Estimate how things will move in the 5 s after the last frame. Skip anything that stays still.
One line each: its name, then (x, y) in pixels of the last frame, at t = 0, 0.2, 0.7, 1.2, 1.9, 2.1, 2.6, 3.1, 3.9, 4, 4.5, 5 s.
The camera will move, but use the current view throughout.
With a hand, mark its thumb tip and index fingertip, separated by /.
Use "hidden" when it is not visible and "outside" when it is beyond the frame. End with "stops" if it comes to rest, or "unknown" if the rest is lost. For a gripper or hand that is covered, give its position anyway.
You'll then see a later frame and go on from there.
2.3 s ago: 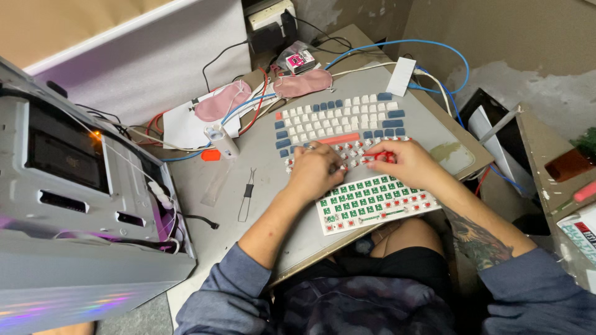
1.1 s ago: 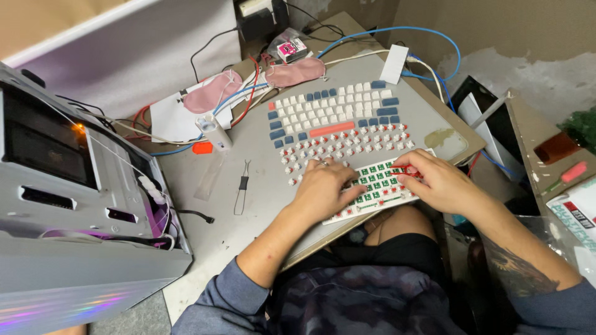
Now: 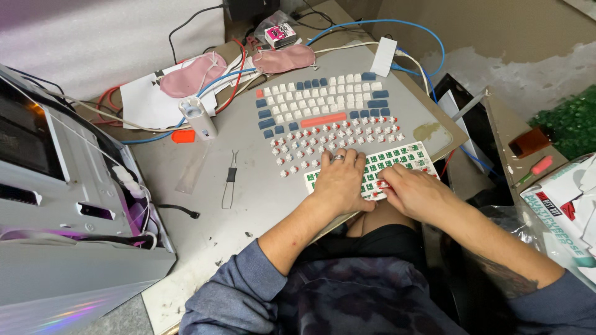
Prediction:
red switch puller: (384, 184) (385, 185) (380, 185) (381, 184) (379, 183) (379, 184) (382, 181) (386, 179) (383, 178) (384, 178) (402, 150) (384, 145)
white and red key switch: hidden hidden hidden hidden hidden hidden hidden hidden hidden hidden (384, 155) (365, 147)
left hand: (369, 209)/(359, 155) (369, 209)/(359, 155) (368, 209)/(359, 156) (368, 208)/(359, 157) (368, 208)/(358, 157) (369, 209)/(358, 158) (369, 207)/(360, 159) (369, 210)/(359, 158) (365, 211)/(357, 161) (366, 212)/(356, 161) (368, 211)/(353, 157) (362, 160)/(359, 144)
right hand: (387, 192)/(386, 179) (387, 193)/(392, 180) (383, 193)/(386, 180) (382, 191)/(388, 181) (381, 188)/(382, 180) (383, 191)/(383, 182) (384, 190)/(385, 179) (384, 190)/(388, 179) (382, 190)/(383, 179) (384, 190)/(381, 178) (391, 162)/(393, 148) (373, 156)/(374, 143)

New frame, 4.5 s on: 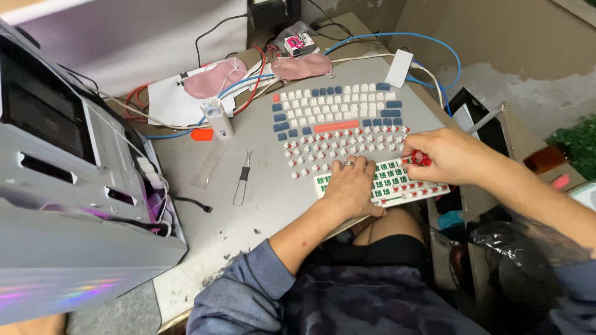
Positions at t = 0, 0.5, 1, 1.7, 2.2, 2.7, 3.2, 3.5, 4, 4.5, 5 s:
white keyboard base with green sockets: (380, 186) (385, 192) (385, 192) (385, 192) (383, 190) (364, 192) (354, 193) stops
red switch puller: (418, 159) (400, 154) (396, 150) (413, 157) (423, 176) (430, 182) (388, 195) (378, 200) stops
white and red key switch: (400, 162) (380, 153) (372, 147) hidden hidden (358, 158) stops
left hand: (380, 217)/(369, 163) (377, 166)/(376, 151) (375, 154)/(374, 150) (364, 163)/(359, 160) (388, 220)/(384, 166) (372, 221)/(370, 166) (349, 228)/(340, 167) (352, 226)/(344, 169) (356, 223)/(349, 172) stops
right hand: (407, 170)/(409, 156) (389, 163)/(391, 151) (384, 161)/(380, 151) (399, 167)/(397, 157) (416, 184)/(416, 169) (420, 191)/(417, 174) (386, 203)/(383, 190) (380, 207)/(380, 198) stops

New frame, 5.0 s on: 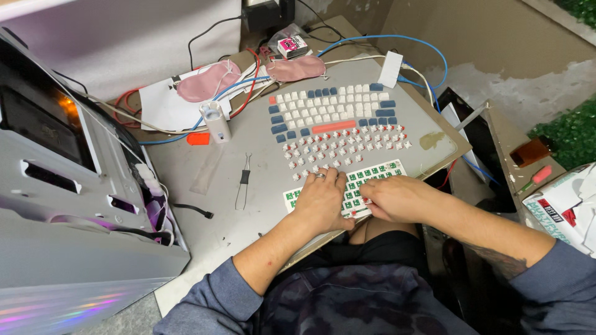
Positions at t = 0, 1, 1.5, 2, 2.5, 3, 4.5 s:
red switch puller: (367, 201) (366, 199) (366, 198) (367, 198) (368, 198) hidden (415, 148)
left hand: (349, 226)/(339, 175) (348, 226)/(339, 175) (350, 224)/(339, 173) (349, 224)/(338, 176) (348, 225)/(340, 173) (348, 226)/(341, 173) (373, 163)/(372, 155)
right hand: (371, 208)/(374, 198) (367, 206)/(368, 193) (368, 203)/(367, 194) (370, 205)/(370, 195) (370, 207)/(375, 196) (370, 208)/(373, 198) (402, 157)/(398, 145)

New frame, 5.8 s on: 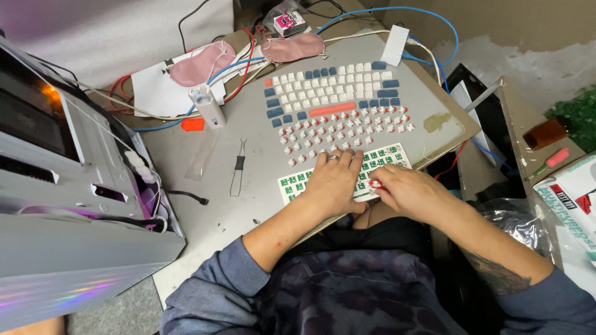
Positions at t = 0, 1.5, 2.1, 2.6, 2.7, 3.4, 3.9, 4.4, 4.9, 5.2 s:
red switch puller: (377, 185) (373, 181) hidden hidden hidden (396, 143) (399, 145) (408, 137) (415, 136) (408, 135)
white and red key switch: (372, 184) hidden hidden hidden hidden (387, 145) (380, 144) (376, 130) (372, 134) (370, 136)
left hand: (358, 210)/(357, 152) (360, 209)/(362, 154) (360, 207)/(359, 152) (360, 208)/(357, 154) (361, 208)/(357, 154) (357, 207)/(354, 155) (374, 152)/(375, 134) (373, 134)/(370, 129) (375, 138)/(369, 137) (370, 134)/(369, 126)
right hand: (376, 191)/(377, 180) (377, 187)/(377, 174) (373, 187)/(378, 177) (377, 188)/(375, 176) (377, 188)/(374, 177) (390, 159)/(397, 148) (390, 154)/(390, 141) (396, 144)/(394, 135) (407, 142)/(402, 133) (399, 141)/(397, 133)

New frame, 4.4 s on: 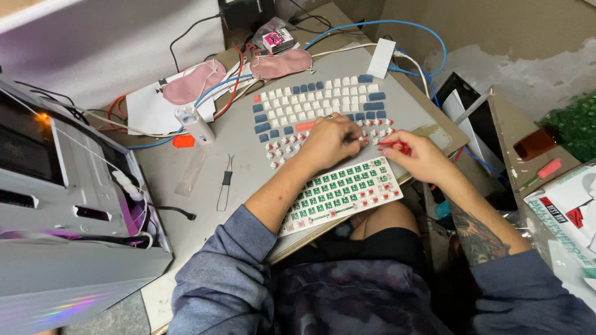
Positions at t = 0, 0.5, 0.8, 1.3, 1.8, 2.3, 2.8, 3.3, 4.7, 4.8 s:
red switch puller: (396, 146) (403, 145) (396, 145) (388, 144) (393, 163) (372, 194) (371, 192) (369, 189) hidden hidden
white and red key switch: (363, 140) (359, 144) (356, 147) (352, 151) stops
left hand: (360, 145)/(357, 139) (364, 149)/(359, 148) (358, 144)/(356, 137) (319, 286)/(331, 271) (361, 208)/(358, 166) (351, 219)/(347, 162) stops
right hand: (385, 154)/(383, 145) (394, 151)/(389, 143) (388, 150)/(385, 142) (377, 148)/(375, 139) (384, 172)/(385, 160) (374, 202)/(374, 189) (377, 204)/(377, 187) (377, 196)/(375, 185) (373, 201)/(376, 189) (375, 202)/(375, 188)

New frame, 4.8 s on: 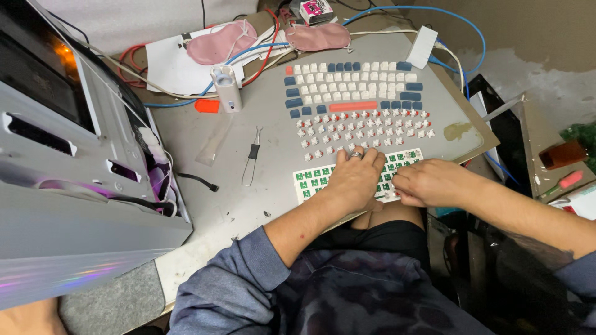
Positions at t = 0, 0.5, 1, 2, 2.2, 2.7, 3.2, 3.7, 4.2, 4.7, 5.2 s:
red switch puller: hidden hidden (434, 146) (441, 144) (452, 143) (452, 133) (447, 130) (454, 151) (458, 157) (432, 143) (422, 143)
white and red key switch: hidden hidden (415, 145) (429, 137) (441, 136) (446, 126) (442, 129) (433, 136) (434, 136) hidden hidden
left hand: (378, 211)/(379, 159) (376, 215)/(379, 158) (379, 214)/(377, 149) (432, 142)/(430, 132) (441, 139)/(438, 132) (444, 126)/(446, 124) (441, 134)/(440, 126) (420, 140)/(415, 140) (421, 143)/(414, 143) (397, 137)/(394, 130) (374, 153)/(371, 142)
right hand: (402, 199)/(405, 185) (401, 197)/(404, 185) (422, 156)/(426, 144) (433, 153)/(429, 142) (447, 150)/(441, 141) (450, 142)/(440, 137) (448, 134)/(451, 130) (443, 152)/(442, 148) (446, 156)/(445, 154) (422, 145)/(422, 141) (419, 149)/(415, 140)

